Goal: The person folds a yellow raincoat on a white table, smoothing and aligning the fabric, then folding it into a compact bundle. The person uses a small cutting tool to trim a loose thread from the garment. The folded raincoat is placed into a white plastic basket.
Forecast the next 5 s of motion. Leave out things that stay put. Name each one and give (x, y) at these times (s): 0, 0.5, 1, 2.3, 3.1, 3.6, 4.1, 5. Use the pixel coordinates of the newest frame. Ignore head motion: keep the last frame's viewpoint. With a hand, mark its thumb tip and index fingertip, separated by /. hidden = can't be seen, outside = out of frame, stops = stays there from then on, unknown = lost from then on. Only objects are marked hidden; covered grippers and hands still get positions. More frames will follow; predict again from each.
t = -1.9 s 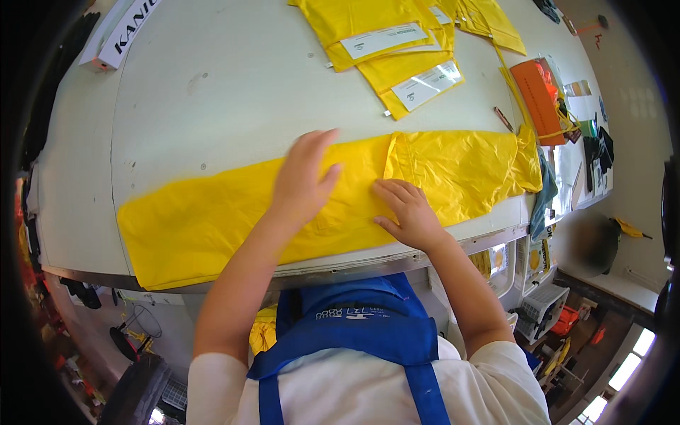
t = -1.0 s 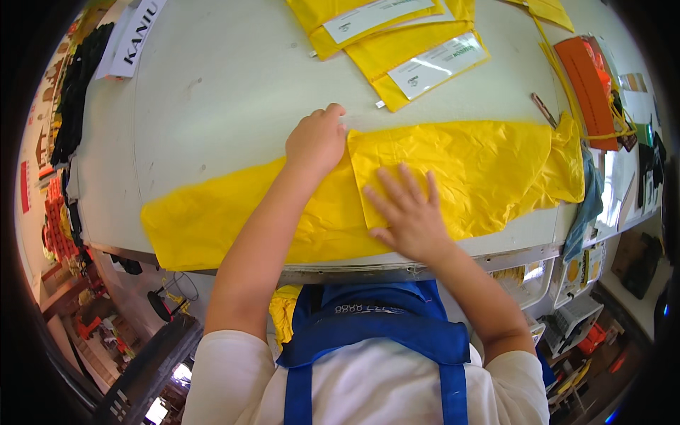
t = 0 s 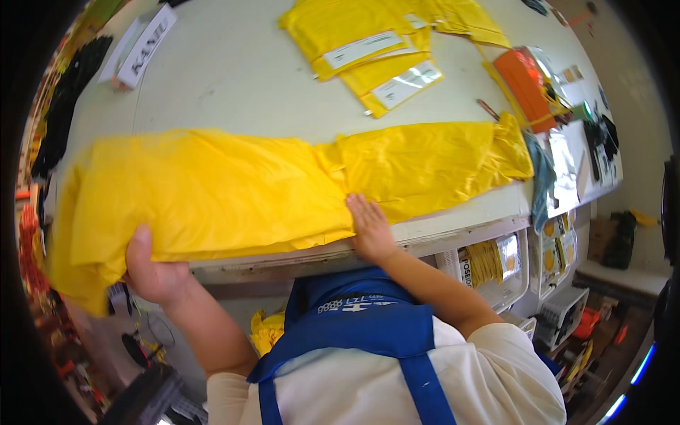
yellow raincoat: (329, 186) (456, 152) (449, 157) (400, 166) (388, 171) (474, 138) (449, 153) (412, 193)
left hand: (148, 230)/(129, 193) (481, 189)/(487, 175) (354, 233)/(375, 204) (339, 190)/(331, 160) (282, 200)/(274, 190) (483, 170)/(484, 129) (384, 193)/(405, 166) (413, 233)/(410, 217)
right hand: (351, 236)/(352, 201) (348, 254)/(345, 226) (529, 140)/(530, 145) (483, 133)/(491, 117) (395, 156)/(395, 136) (406, 153)/(400, 137) (421, 214)/(415, 190) (451, 191)/(442, 177)

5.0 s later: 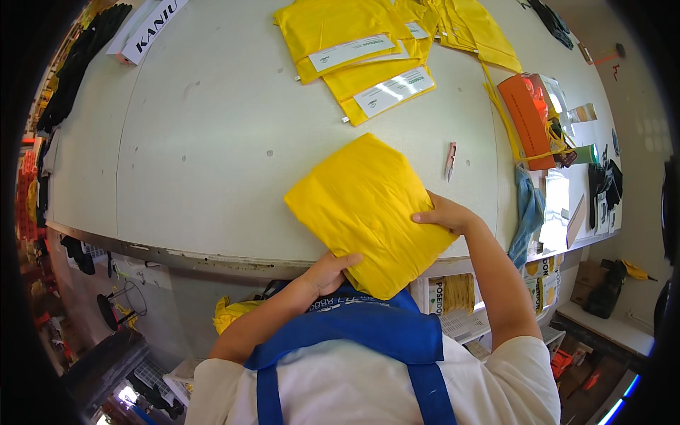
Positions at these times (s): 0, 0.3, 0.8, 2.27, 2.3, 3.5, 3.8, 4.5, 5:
yellow raincoat: (370, 212) (373, 214) (375, 201) (360, 221) (362, 219) (370, 238) (367, 231) (375, 236) (377, 238)
yellow pouch with printed Poseidon front: (382, 87) (382, 87) (382, 87) (296, 152) (296, 152) (348, 145) (360, 145) (371, 160) (373, 167)
left hand: (361, 254)/(365, 236) (379, 253)/(376, 242) (386, 254)/(392, 244) (311, 217)/(324, 198) (309, 218)/(322, 198) (335, 241)/(311, 206) (341, 223)/(331, 198) (338, 224)/(356, 219) (347, 251)/(339, 236)
right hand: (411, 218)/(410, 199) (413, 220)/(413, 188) (396, 261)/(420, 201) (405, 261)/(399, 220) (405, 258)/(401, 217) (376, 228)/(388, 196) (377, 209)/(389, 184) (381, 206)/(383, 194) (381, 210)/(383, 196)

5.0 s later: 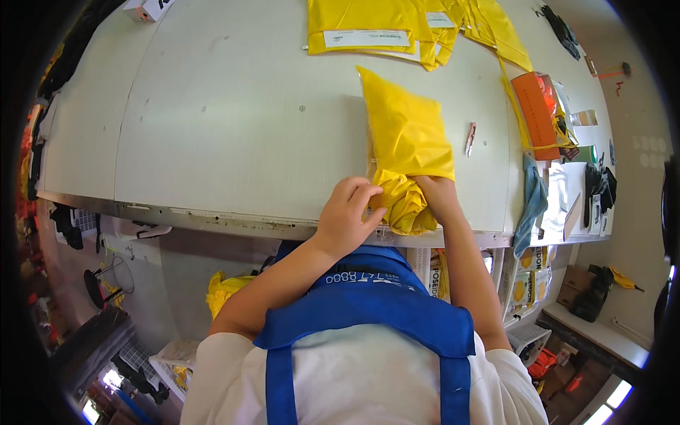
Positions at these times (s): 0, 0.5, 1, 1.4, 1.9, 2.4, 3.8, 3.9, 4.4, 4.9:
yellow raincoat: (405, 202) (398, 201) (397, 201) (410, 202) (400, 221) (390, 227) hidden hidden hidden (309, 177)
yellow pouch with printed Poseidon front: (409, 130) (403, 129) (406, 129) (422, 120) (402, 144) (385, 145) (344, 151) (344, 150) (360, 155) (368, 143)
left hand: (380, 209)/(376, 191) (372, 203)/(371, 202) (344, 175)/(351, 169) (381, 173)/(401, 174) (373, 194)/(391, 194) (372, 226)/(377, 193) (363, 197)/(369, 178) (383, 187)/(386, 178) (333, 216)/(318, 184) (303, 156)/(305, 129)
right hand: (411, 173)/(411, 161) (406, 170)/(407, 160) (409, 171)/(410, 160) (437, 171)/(424, 166) (406, 198)/(407, 182) (406, 179)/(413, 161) unknown

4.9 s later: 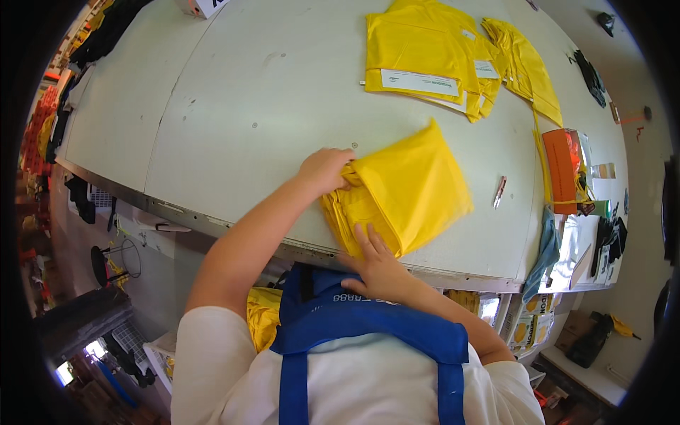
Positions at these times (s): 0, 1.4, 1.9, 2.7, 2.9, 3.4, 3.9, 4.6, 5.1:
yellow raincoat: (353, 212) (426, 246) (430, 253) (428, 264) (430, 260) (426, 263) (428, 250) (422, 249) (416, 242)
yellow pouch with printed Poseidon front: (412, 189) (462, 273) (466, 279) (461, 285) (460, 285) (455, 291) (456, 284) (457, 279) (453, 276)
left hand: (349, 190)/(353, 164) (410, 228)/(407, 213) (406, 227)/(402, 223) (419, 232)/(416, 231) (426, 223)/(423, 222) (433, 222)/(432, 221) (430, 222)/(428, 222) (417, 235)/(416, 230) (410, 213)/(408, 204)
right hand: (356, 259)/(356, 236) (453, 239)/(450, 204) (461, 250)/(455, 220) (467, 270)/(461, 241) (468, 269)/(464, 243) (464, 272)/(457, 247) (460, 251)/(464, 226) (455, 240)/(454, 217) (446, 221)/(444, 205)

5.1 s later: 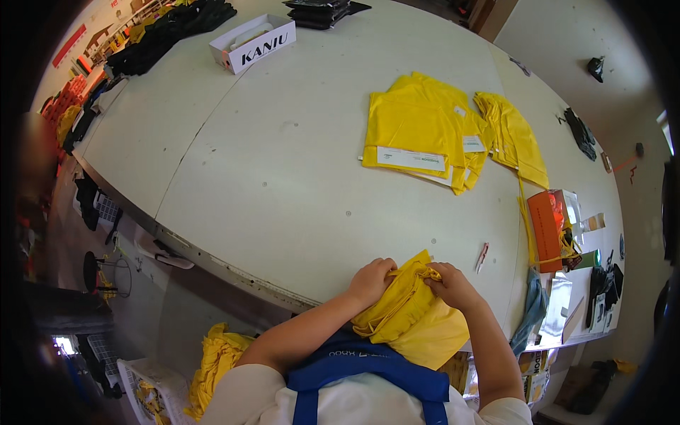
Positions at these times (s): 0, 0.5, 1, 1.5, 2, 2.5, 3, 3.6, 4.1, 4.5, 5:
yellow raincoat: (398, 303) (386, 310) (386, 312) (395, 285) (409, 278) (393, 280) (385, 285) hidden hidden hidden hidden
yellow pouch with printed Poseidon front: (433, 335) (425, 332) (419, 330) (438, 295) (438, 293) (433, 290) (423, 294) (415, 300) stops
left hand: (394, 275)/(393, 268) (394, 267)/(398, 264) (389, 276)/(392, 273) (384, 279)/(390, 276) (379, 290)/(384, 284) (371, 299)/(369, 287) (372, 308)/(369, 294) (373, 294)/(368, 285) (386, 295)/(382, 292) (381, 291)/(379, 287) (382, 291)/(380, 284)
right hand: (428, 283)/(427, 268) (415, 284)/(417, 273) (412, 272)/(427, 261) (393, 320)/(403, 294) (414, 300)/(424, 275) (387, 310)/(382, 288) (379, 322)/(377, 317) (373, 305)/(393, 265) (381, 318)/(387, 292) (388, 322)/(395, 309) (373, 334)/(373, 330)

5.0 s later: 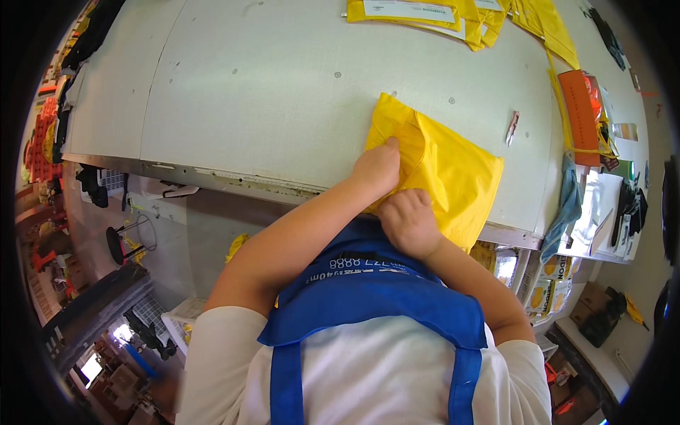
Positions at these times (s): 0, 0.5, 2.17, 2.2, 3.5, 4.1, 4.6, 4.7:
yellow pouch with printed Poseidon front: (438, 173) (425, 157) (408, 188) (408, 187) (407, 177) (487, 319) (491, 274) (485, 253)
left hand: (394, 161)/(390, 153) (376, 195)/(371, 188) (399, 149)/(389, 137) (396, 148)/(384, 134) (381, 168)/(366, 125) (446, 350)/(474, 337) (446, 282)/(450, 269) (445, 279)/(446, 264)
right hand: (385, 218)/(385, 213) (382, 187)/(383, 180) (422, 139)/(429, 129) (421, 139)/(429, 127) (400, 128)/(407, 122) (481, 347)/(492, 340) (490, 293)/(492, 292) (482, 281)/(485, 285)

